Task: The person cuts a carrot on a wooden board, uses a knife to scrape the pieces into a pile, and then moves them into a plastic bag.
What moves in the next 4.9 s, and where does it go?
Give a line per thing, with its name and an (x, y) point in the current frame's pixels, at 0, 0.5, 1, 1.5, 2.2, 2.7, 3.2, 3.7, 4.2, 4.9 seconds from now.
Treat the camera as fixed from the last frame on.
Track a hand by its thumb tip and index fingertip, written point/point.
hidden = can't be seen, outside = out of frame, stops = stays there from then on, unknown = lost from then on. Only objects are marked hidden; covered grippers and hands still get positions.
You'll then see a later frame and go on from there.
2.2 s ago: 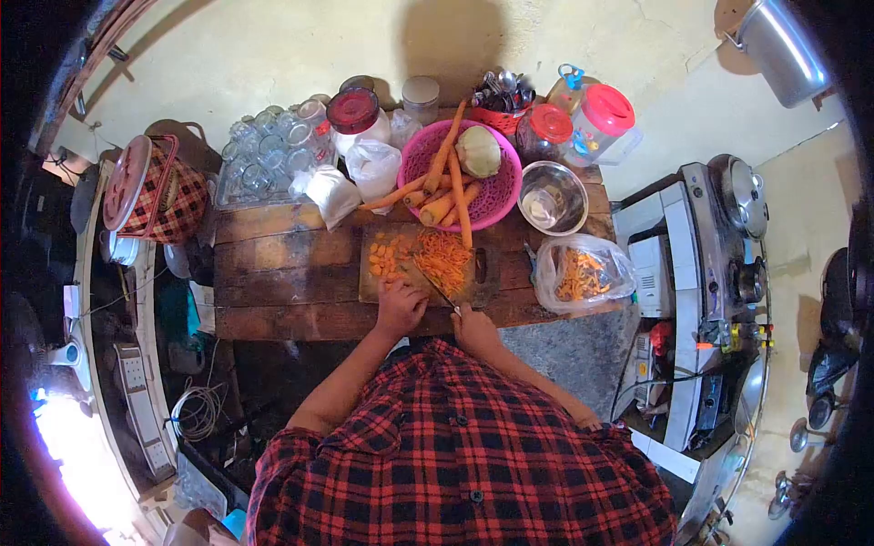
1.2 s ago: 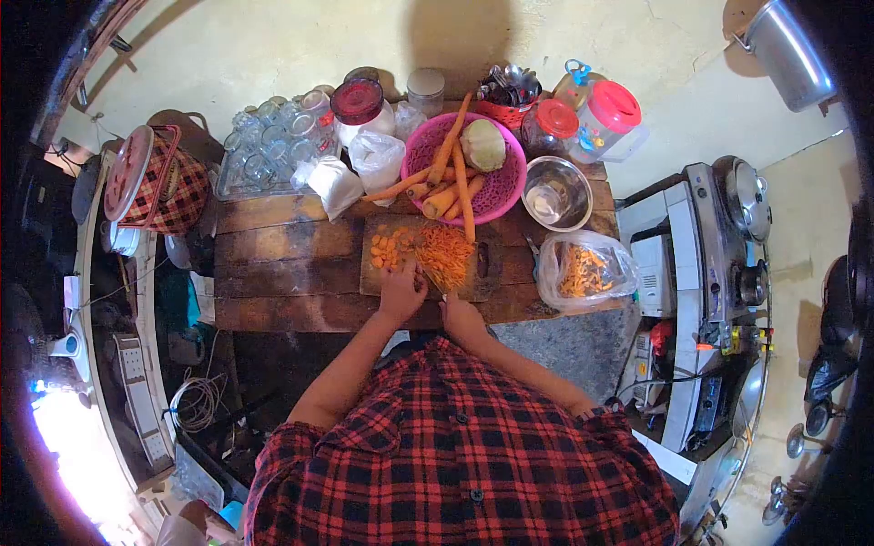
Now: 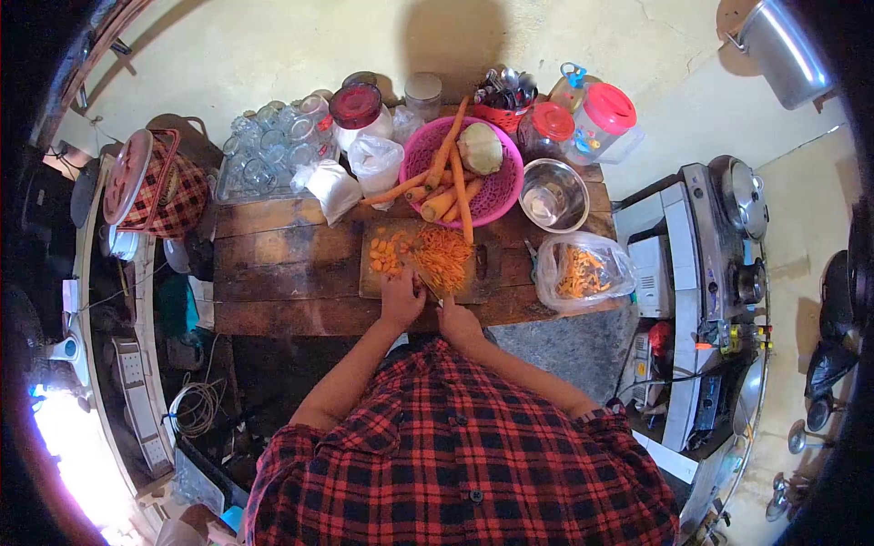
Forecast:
left hand: (421, 287)/(415, 277) (432, 282)/(426, 269) (397, 237)/(387, 228) (423, 291)/(425, 283) (423, 304)/(426, 289) stops
right hand: (438, 309)/(450, 305) (449, 299)/(460, 298) (452, 311)/(461, 307) (455, 306)/(465, 301) (452, 313)/(463, 309) (449, 308)/(460, 304) stops

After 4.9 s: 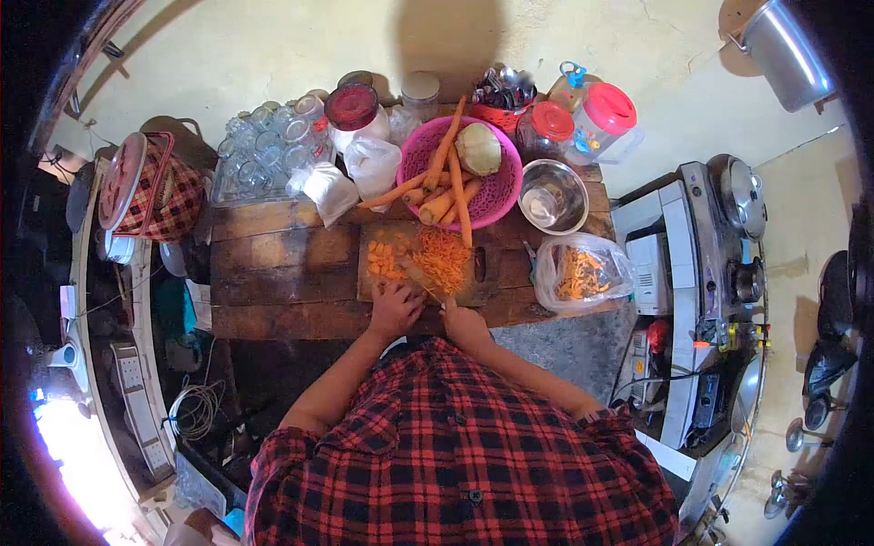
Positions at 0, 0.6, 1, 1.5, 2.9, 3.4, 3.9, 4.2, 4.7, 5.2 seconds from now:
kitchen knife: (427, 287) (428, 288) (428, 289) (441, 286) (440, 292) (446, 296) (448, 299) (441, 293) stops
left hand: (419, 310)/(426, 295) (417, 309)/(418, 292) (417, 308)/(417, 294) (435, 304)/(428, 282) (431, 305)/(431, 298) (437, 302)/(436, 298) (434, 309)/(435, 298) stops
right hand: (442, 313)/(453, 308) (442, 314)/(453, 310) (440, 315)/(451, 309) (453, 305)/(464, 302) (456, 316)/(467, 314) (462, 322)/(472, 317) (460, 324)/(470, 320) (451, 313)/(461, 309) stops

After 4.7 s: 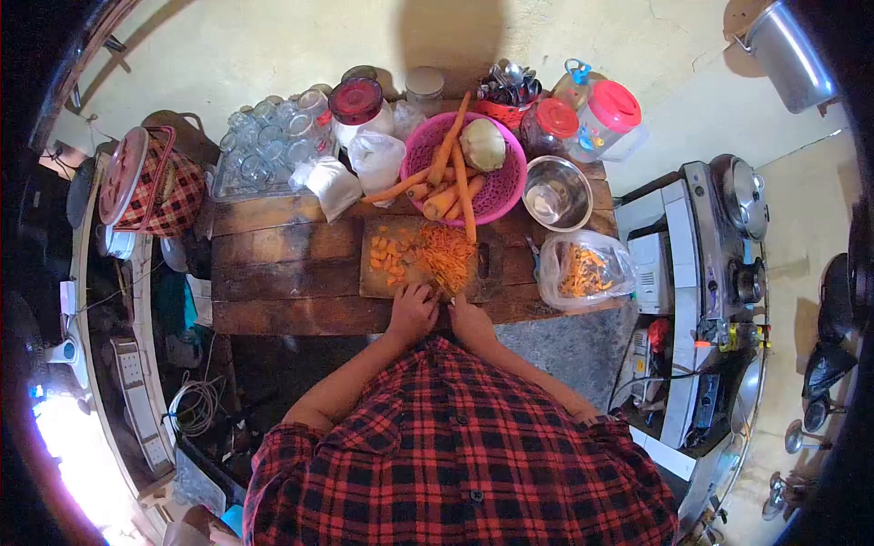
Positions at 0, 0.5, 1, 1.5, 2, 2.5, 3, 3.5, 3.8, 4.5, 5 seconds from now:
left hand: (436, 306)/(437, 296) (435, 306)/(436, 297) (435, 307)/(433, 301) (433, 293)/(433, 274) (419, 270)/(412, 252) (428, 299)/(429, 285) (431, 295)/(427, 285) (427, 292)/(424, 282) stops

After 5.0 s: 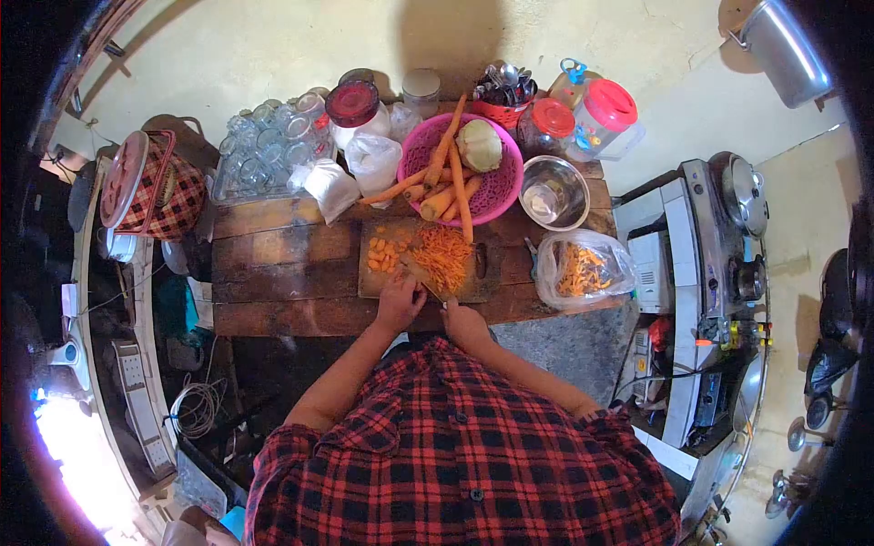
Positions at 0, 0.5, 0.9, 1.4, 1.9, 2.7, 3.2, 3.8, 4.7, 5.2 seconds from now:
kitchen knife: (429, 285) (428, 286) (433, 284) (460, 285) (451, 285) (431, 285) stops
left hand: (422, 291)/(416, 287) (423, 290)/(416, 289) (426, 290)/(420, 288) (401, 234)/(392, 224) (404, 238)/(400, 235) (419, 288)/(414, 278) stops
right hand: (443, 311)/(452, 305) (442, 312)/(454, 308) (446, 309)/(457, 302) (468, 308)/(480, 308) (460, 308)/(472, 306) (450, 309)/(461, 306) (442, 305)/(453, 298) stops

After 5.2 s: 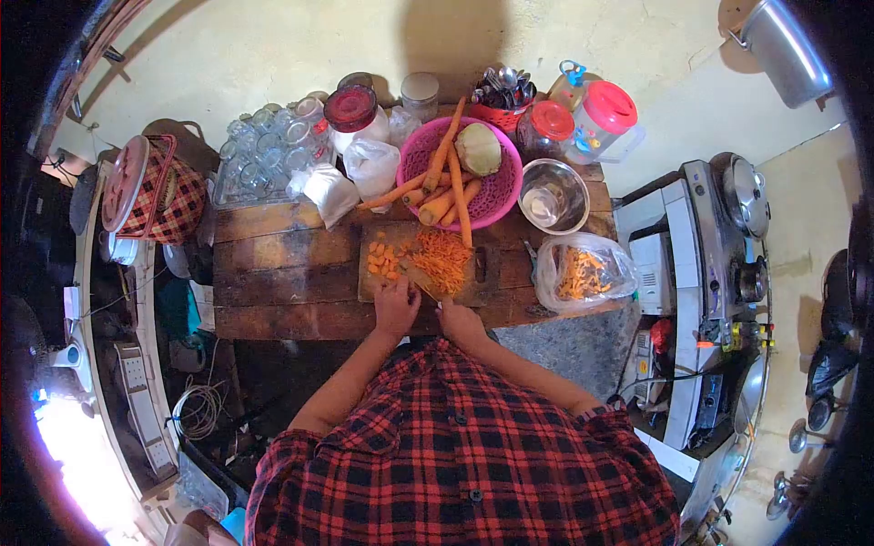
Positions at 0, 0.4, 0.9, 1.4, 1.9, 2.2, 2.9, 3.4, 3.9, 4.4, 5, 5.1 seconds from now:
kitchen knife: (426, 285) (427, 287) (447, 285) (478, 289) (473, 297) (436, 300) (443, 287) (440, 290) (435, 287) (432, 291) (452, 281) (448, 294)
left hand: (418, 293)/(410, 285) (416, 293)/(409, 287) (434, 291)/(425, 279) (463, 313)/(469, 276) (413, 255)/(406, 236) (406, 256)/(403, 246) (417, 283)/(420, 270) (424, 286)/(418, 267) (424, 289)/(419, 267) (420, 285)/(414, 271) (425, 274)/(421, 252) (407, 264)/(401, 244)
right hand: (438, 311)/(449, 307) (439, 313)/(450, 309) (464, 304)/(473, 301) (494, 304)/(501, 295) (494, 308)/(498, 305) (454, 310)/(465, 310) (456, 299)/(468, 305) (450, 309)/(461, 310) (442, 311)/(454, 311) (439, 312)/(451, 311) (462, 303)/(472, 304) (458, 308)/(469, 309)

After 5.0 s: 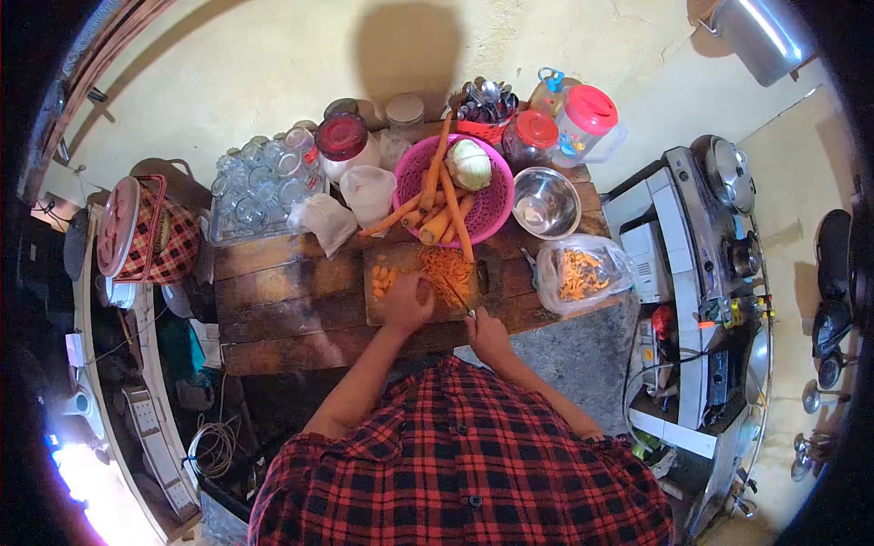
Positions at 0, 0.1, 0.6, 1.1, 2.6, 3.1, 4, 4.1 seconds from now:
kitchen knife: (457, 296) (456, 309) (448, 306) (446, 308) (431, 303) stops
left hand: (431, 293)/(425, 272) (412, 285)/(405, 266) (394, 280)/(388, 276) (431, 323)/(430, 312) (417, 327)/(422, 312) stops
right hand: (470, 316)/(480, 317) (467, 322)/(477, 322) (463, 323)/(472, 323) (461, 327)/(472, 326) (445, 332)/(455, 327) (445, 332)/(456, 328) (441, 331)/(453, 322) (438, 331)/(450, 319)

